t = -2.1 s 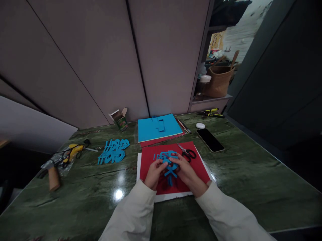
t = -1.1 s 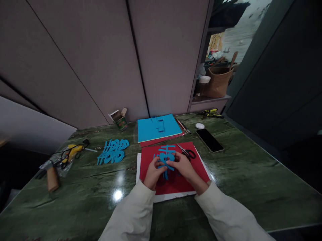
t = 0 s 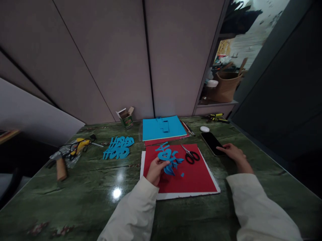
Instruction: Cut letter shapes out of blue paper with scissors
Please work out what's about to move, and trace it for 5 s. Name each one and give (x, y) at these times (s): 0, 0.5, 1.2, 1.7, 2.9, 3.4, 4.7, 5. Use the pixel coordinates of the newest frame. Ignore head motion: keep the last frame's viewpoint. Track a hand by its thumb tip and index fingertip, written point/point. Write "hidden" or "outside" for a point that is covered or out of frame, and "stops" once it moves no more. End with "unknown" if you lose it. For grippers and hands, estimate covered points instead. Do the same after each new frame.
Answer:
right hand: (218, 147)/(224, 148) (221, 142)/(225, 145) (177, 162)/(176, 163) (231, 150)/(228, 148) (219, 141)/(217, 138) (220, 141)/(217, 138) (216, 142)/(213, 138) (222, 142)/(220, 139)

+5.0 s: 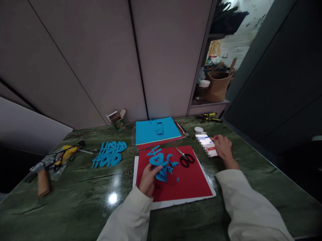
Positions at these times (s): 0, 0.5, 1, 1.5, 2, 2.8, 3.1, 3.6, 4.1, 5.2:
blue paper character cutout with hearts: (157, 161) (158, 161) (157, 159) (158, 160) (163, 163) (163, 163) (163, 162) (165, 163) stops
right hand: (216, 142)/(214, 139) (219, 142)/(215, 141) (181, 149)/(179, 145) (164, 169)/(163, 162) (167, 164)/(169, 167) (163, 172)/(162, 165) (166, 168)/(165, 163) (164, 171)/(164, 169) (165, 171)/(164, 173) (169, 162)/(167, 162)

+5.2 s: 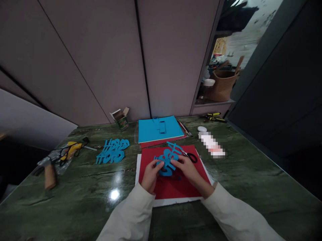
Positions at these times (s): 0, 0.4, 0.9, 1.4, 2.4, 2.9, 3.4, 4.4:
blue paper character cutout with hearts: (169, 160) (170, 160) (171, 159) (172, 163) (167, 161) (168, 163) (173, 171) (170, 171)
left hand: (164, 162)/(164, 164) (163, 162)/(159, 157) (164, 165)/(166, 161) (168, 168)/(169, 161) (165, 163)/(166, 161) (156, 157)/(159, 158) (155, 158)/(162, 156) (151, 152)/(163, 158)
right hand: (172, 161)/(170, 161) (172, 160)/(170, 158) (171, 163)/(170, 160) (169, 168)/(172, 167) (170, 165)/(171, 163) (178, 155)/(175, 151) (180, 159)/(178, 156) (176, 160)/(173, 157)

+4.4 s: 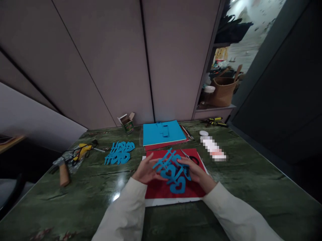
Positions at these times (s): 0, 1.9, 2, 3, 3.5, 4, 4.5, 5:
blue paper character cutout with hearts: (173, 171) hidden (123, 153) stops
folded blue paper strip: (166, 131) (166, 131) (166, 131) (166, 129) (176, 139) (183, 162) (177, 179) (176, 180)
right hand: (178, 161)/(175, 159) (176, 163)/(175, 165) (176, 163)/(175, 166) (173, 163)/(175, 167) (181, 155)/(176, 155) (182, 154)/(181, 157) (172, 169)/(173, 172) (172, 171)/(171, 171)

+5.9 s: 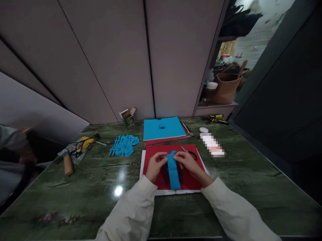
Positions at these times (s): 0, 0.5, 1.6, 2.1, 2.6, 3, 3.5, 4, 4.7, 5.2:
folded blue paper strip: (173, 171) (172, 173) (167, 166) (169, 168) (170, 172) (170, 171) (169, 171) (163, 167) (161, 169) (161, 169)
black-handled scissors: (190, 154) (190, 154) (186, 154) (185, 149) (179, 155) (180, 155) (180, 155) (181, 157) (182, 166) (183, 166)
left hand: (167, 158)/(167, 153) (167, 159)/(167, 153) (161, 154)/(161, 150) (164, 156)/(163, 151) (167, 159)/(167, 155) (167, 158)/(167, 154) (167, 158)/(167, 154) (162, 154)/(162, 150) (164, 157)/(166, 153) (164, 157)/(166, 153)
right hand: (174, 156)/(175, 160) (174, 158)/(175, 163) (188, 154)/(192, 155) (186, 150)/(187, 153) (174, 159)/(175, 157) (174, 160)/(176, 157) (174, 160)/(176, 157) (179, 160)/(181, 164) (182, 171)/(186, 175) (182, 172)/(187, 175)

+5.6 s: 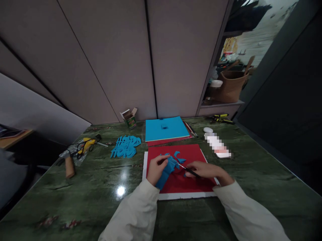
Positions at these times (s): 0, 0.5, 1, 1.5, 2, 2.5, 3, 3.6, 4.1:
right hand: (187, 175)/(190, 178) (186, 175)/(190, 178) (186, 176)/(189, 178) (186, 176)/(188, 177) (186, 175)/(187, 177) (186, 175)/(184, 176) (186, 175)/(184, 175) (186, 174)/(189, 178) (185, 174)/(188, 177)

